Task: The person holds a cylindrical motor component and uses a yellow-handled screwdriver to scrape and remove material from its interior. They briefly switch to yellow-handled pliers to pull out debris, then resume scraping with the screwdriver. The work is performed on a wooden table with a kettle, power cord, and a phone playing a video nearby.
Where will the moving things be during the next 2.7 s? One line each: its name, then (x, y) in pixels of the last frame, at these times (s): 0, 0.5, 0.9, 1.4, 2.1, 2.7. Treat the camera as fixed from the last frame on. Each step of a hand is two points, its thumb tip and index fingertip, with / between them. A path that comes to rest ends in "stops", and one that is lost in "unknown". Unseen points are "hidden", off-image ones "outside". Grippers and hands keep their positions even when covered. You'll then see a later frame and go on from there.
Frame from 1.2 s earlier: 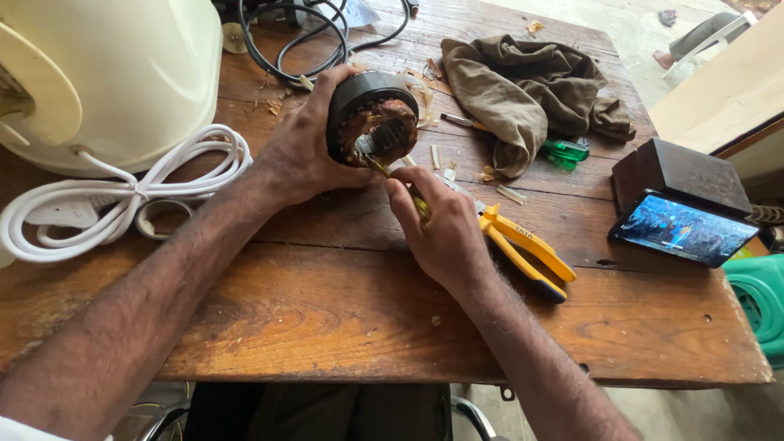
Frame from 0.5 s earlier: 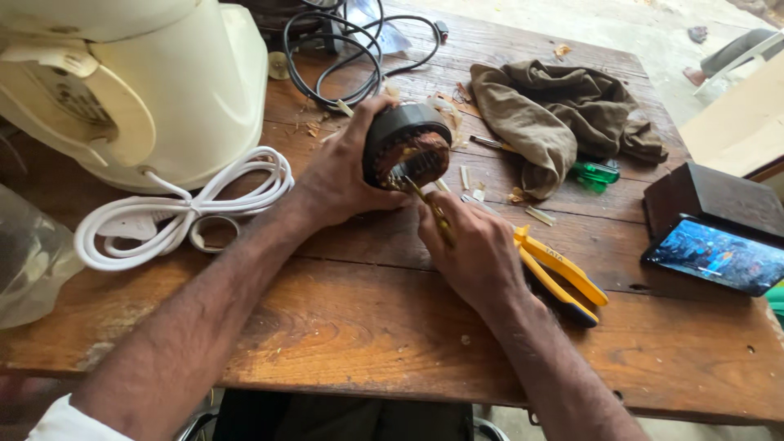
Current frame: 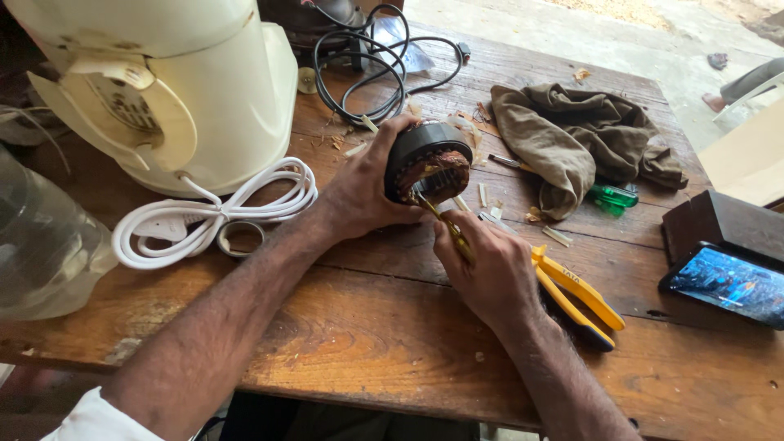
yellow-handled screwdriver: (450, 229) (446, 222) (447, 227) (449, 227) (454, 230) (484, 223)
left hand: (431, 216)/(417, 120) (430, 216)/(419, 118) (422, 206)/(421, 118) (426, 200)/(421, 115) (429, 194)/(417, 121) (428, 194)/(420, 112)
right hand: (439, 232)/(446, 217) (439, 232)/(442, 213) (437, 233)/(440, 207) (438, 233)/(441, 209) (439, 231)/(448, 217) (472, 216)/(482, 212)

